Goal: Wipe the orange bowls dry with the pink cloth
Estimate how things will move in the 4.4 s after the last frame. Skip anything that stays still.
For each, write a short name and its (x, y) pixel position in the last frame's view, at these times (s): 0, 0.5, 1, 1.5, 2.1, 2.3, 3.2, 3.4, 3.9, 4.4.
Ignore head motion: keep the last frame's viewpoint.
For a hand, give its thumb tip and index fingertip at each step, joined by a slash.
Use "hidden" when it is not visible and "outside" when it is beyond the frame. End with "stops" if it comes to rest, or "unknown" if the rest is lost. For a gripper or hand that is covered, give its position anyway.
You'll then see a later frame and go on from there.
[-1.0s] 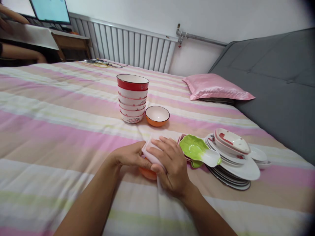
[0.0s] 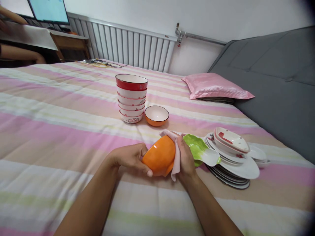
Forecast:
orange bowl: (159, 157) (148, 170) (154, 160) (156, 161) (147, 172) (151, 163) (155, 159) (149, 169) (153, 161) (158, 157)
pink cloth: (176, 155) (151, 154) (167, 161) (160, 158) (150, 155) (160, 157) (167, 157) (149, 150) (162, 157) (173, 159)
left hand: (153, 177)/(144, 174) (156, 167)/(153, 162) (157, 169)/(151, 169) (153, 176)/(148, 175) (154, 173)/(159, 164) (157, 171)/(154, 167) (156, 175)/(152, 170) (154, 173)/(163, 161) (156, 174)/(152, 168) (157, 175)/(154, 171)
right hand: (180, 137)/(167, 133) (153, 166)/(146, 150) (170, 145)/(159, 137) unknown

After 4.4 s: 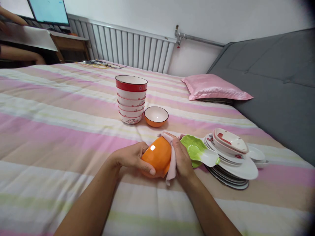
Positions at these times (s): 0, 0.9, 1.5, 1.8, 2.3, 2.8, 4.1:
orange bowl: (157, 157) (156, 146) (149, 136) (147, 135) (141, 134) (149, 169) (159, 181)
pink cloth: (172, 159) (168, 154) (161, 141) (160, 140) (165, 147) (180, 165) (164, 200)
left hand: (156, 175)/(153, 172) (159, 163)/(150, 160) (159, 142)/(154, 144) (154, 136)/(151, 138) (144, 135)/(141, 138) (136, 190)/(138, 196) (138, 199)/(137, 174)
right hand: (175, 139)/(164, 132) (175, 140)/(166, 131) (162, 147)/(161, 130) (161, 148)/(157, 131) (174, 142)/(172, 132) (193, 170)/(191, 153) (149, 212)/(146, 192)

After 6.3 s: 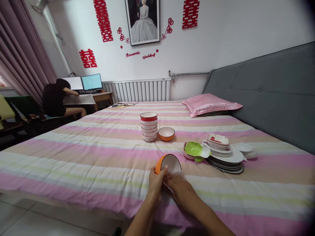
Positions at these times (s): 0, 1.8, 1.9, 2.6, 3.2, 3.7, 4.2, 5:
orange bowl: (168, 169) (174, 166) (176, 163) (176, 164) (177, 165) (176, 165) (178, 163) (172, 166)
pink cloth: (173, 176) (175, 181) (178, 178) (176, 180) (182, 180) (181, 171) (184, 178) (177, 178)
left hand: (167, 165)/(162, 166) (172, 162)/(170, 163) (176, 167)/(171, 162) (174, 172)/(171, 164) (174, 170)/(172, 165) (175, 171)/(174, 165) (179, 168)/(174, 162) (173, 166)/(169, 163)
right hand: (169, 190)/(160, 178) (174, 187)/(167, 175) (173, 179)/(170, 172) (173, 185)/(170, 177) (174, 190)/(169, 171) (179, 184)/(170, 172) (176, 179)/(173, 177) (177, 188)/(167, 173)

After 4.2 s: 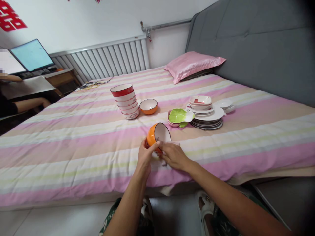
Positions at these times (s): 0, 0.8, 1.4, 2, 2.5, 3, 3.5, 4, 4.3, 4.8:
orange bowl: (158, 137) (152, 142) (154, 145) (154, 145) (153, 153) (155, 154) (158, 152) (159, 150) (155, 144) (150, 150)
pink cloth: (166, 149) (160, 151) (157, 161) (171, 133) (152, 141) (150, 141) (157, 136) (166, 132) (161, 135) (151, 143)
left hand: (160, 142)/(155, 137) (153, 142)/(150, 140) (153, 145)/(149, 143) (152, 143)/(149, 142) (157, 154)/(152, 140) (157, 160)/(153, 142) (157, 160)/(152, 140) (157, 163)/(151, 141) (158, 156)/(149, 136) (154, 155)/(150, 141)
right hand: (159, 152)/(156, 151) (161, 159)/(150, 149) (157, 165)/(146, 153) (170, 129)/(168, 124) (153, 152)/(145, 138) (157, 147)/(143, 143) (156, 139)/(150, 136) (161, 136)/(158, 135) (161, 135)/(154, 130) (155, 140)/(146, 138)

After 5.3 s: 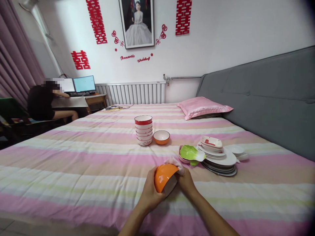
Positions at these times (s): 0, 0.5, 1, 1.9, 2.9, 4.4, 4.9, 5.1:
orange bowl: (166, 179) (164, 177) (161, 185) (163, 180) (163, 183) (162, 182) (158, 182) (157, 181)
pink cloth: (176, 165) (168, 170) (163, 168) (175, 169) (173, 170) (173, 170) (173, 167) (170, 166)
left hand: (164, 192)/(159, 168) (172, 184)/(164, 165) (167, 180)/(165, 169) (162, 195)/(159, 169) (161, 199)/(158, 171) (158, 194)/(156, 168) (157, 181)/(150, 167) (157, 175)/(150, 166)
right hand: (172, 169)/(168, 164) (174, 169)/(166, 161) (161, 175)/(151, 173) (171, 172)/(166, 166) (170, 175)/(164, 168) (168, 171)/(165, 167) (170, 168)/(173, 157) (170, 171)/(171, 160)

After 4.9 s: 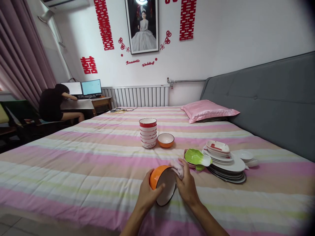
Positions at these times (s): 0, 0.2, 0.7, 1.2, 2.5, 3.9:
orange bowl: (163, 185) (162, 183) (164, 179) (168, 174) stops
pink cloth: (178, 170) (175, 169) (173, 171) (171, 177) (169, 187) (164, 191)
left hand: (163, 184)/(155, 169) (163, 178)/(155, 169) (164, 170)/(160, 167) (168, 167)/(164, 169) (165, 163)/(163, 170) (161, 162)/(162, 170)
right hand: (175, 171)/(178, 159) (176, 174)/(177, 163) (176, 174)/(170, 171) (173, 182)/(165, 175) (166, 198)/(164, 174) (159, 196)/(157, 177)

